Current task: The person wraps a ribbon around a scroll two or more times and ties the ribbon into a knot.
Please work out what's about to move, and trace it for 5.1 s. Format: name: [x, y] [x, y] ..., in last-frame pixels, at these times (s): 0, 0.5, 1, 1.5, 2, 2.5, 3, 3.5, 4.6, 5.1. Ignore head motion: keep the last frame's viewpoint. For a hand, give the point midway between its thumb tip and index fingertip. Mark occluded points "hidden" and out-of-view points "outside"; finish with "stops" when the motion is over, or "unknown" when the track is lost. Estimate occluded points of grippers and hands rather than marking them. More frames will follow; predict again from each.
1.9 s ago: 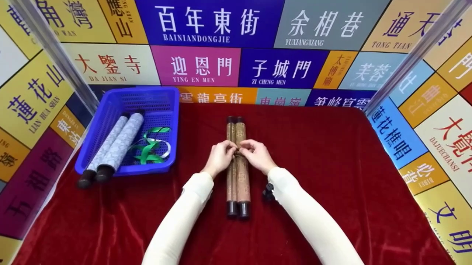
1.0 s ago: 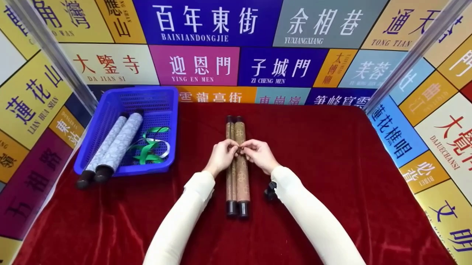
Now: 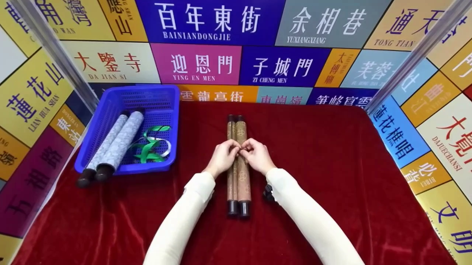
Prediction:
left hand: [244, 145] [245, 145] [237, 147] [232, 149] [247, 151] [245, 148] [246, 150] [245, 147] [234, 150] [239, 155]
right hand: [246, 146] [247, 142] [255, 144] [258, 146] [257, 145] [256, 146] [255, 146] [254, 146] [249, 143] [252, 147]

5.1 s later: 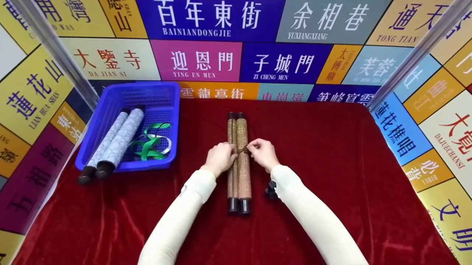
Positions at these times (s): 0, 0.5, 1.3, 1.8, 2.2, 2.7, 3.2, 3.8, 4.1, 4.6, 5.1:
brown ribbon: [240, 150] [241, 149] [241, 150] [239, 151] [239, 151] [241, 153] [242, 156] [241, 160] [244, 159] [251, 155] [252, 153]
green ribbon: [149, 145] [149, 145] [149, 145] [149, 145] [149, 145] [149, 145] [149, 145] [149, 145] [149, 145] [159, 135] [149, 148]
left hand: [240, 152] [234, 146] [233, 146] [234, 148] [231, 148] [231, 148] [230, 151] [211, 134] [184, 122] [161, 140] [192, 108]

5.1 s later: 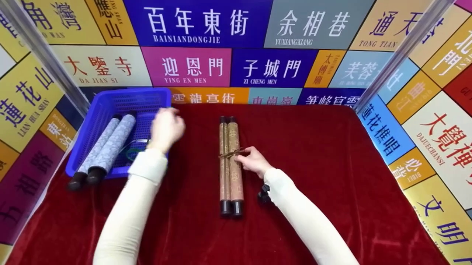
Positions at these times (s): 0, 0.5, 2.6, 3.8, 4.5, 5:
gold-brown scroll: [230, 164] [230, 165] [246, 154] [230, 157] [230, 160] [231, 161]
green ribbon: [140, 152] [194, 136] hidden [212, 155] stops
left hand: [183, 113] [222, 134] unknown
right hand: [243, 152] [233, 152] [252, 143] [237, 147] stops

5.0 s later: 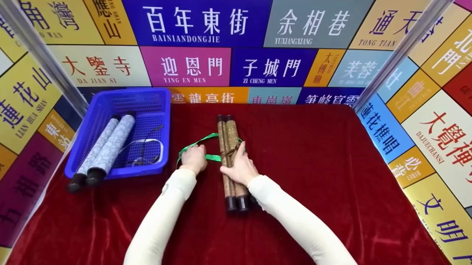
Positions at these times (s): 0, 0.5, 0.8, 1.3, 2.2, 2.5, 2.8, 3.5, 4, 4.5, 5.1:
left hand: [208, 154] [208, 153] [208, 151] [207, 152] [207, 152] [207, 152] [207, 152] [210, 153] [210, 150] [206, 145] [202, 145]
right hand: [238, 150] [243, 144] [247, 147] [246, 144] [247, 145] [246, 147] [251, 146] [255, 136] [260, 134] [259, 146] [263, 129]

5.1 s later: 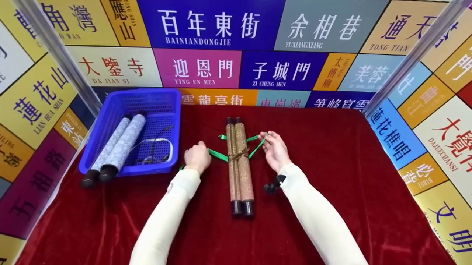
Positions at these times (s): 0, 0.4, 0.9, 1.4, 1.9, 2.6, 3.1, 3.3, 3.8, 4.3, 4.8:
green ribbon: [223, 157] [223, 157] [254, 156] [252, 155] [251, 157] [240, 138] [234, 137] [231, 140] [239, 145] [243, 144] [243, 146]
left hand: [210, 146] [213, 144] [232, 134] [229, 125] [216, 116] [247, 143] [251, 141] [248, 138] [245, 142] [250, 145] [249, 147]
right hand: [272, 132] [269, 130] [268, 127] [271, 119] [268, 122] [245, 128] [246, 132] [250, 135] [247, 146] stops

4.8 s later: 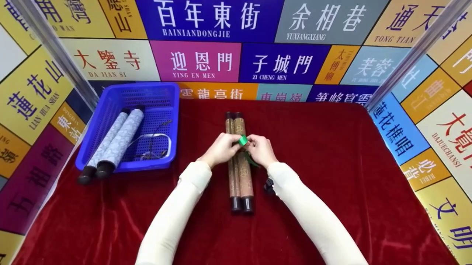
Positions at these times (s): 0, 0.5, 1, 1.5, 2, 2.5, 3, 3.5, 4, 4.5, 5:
green ribbon: [243, 141] [241, 139] [239, 140] [238, 138] [238, 137] [239, 150] [239, 149] [239, 151] [239, 150] [240, 147] [239, 145]
left hand: [249, 142] [244, 137] [244, 135] [245, 135] [243, 135] [214, 147] [232, 144] [229, 148] [228, 147] [243, 137] [245, 135]
right hand: [248, 141] [253, 132] [253, 136] [246, 141] [249, 136] [278, 146] [254, 143] [258, 150] [258, 149] [253, 132] [249, 135]

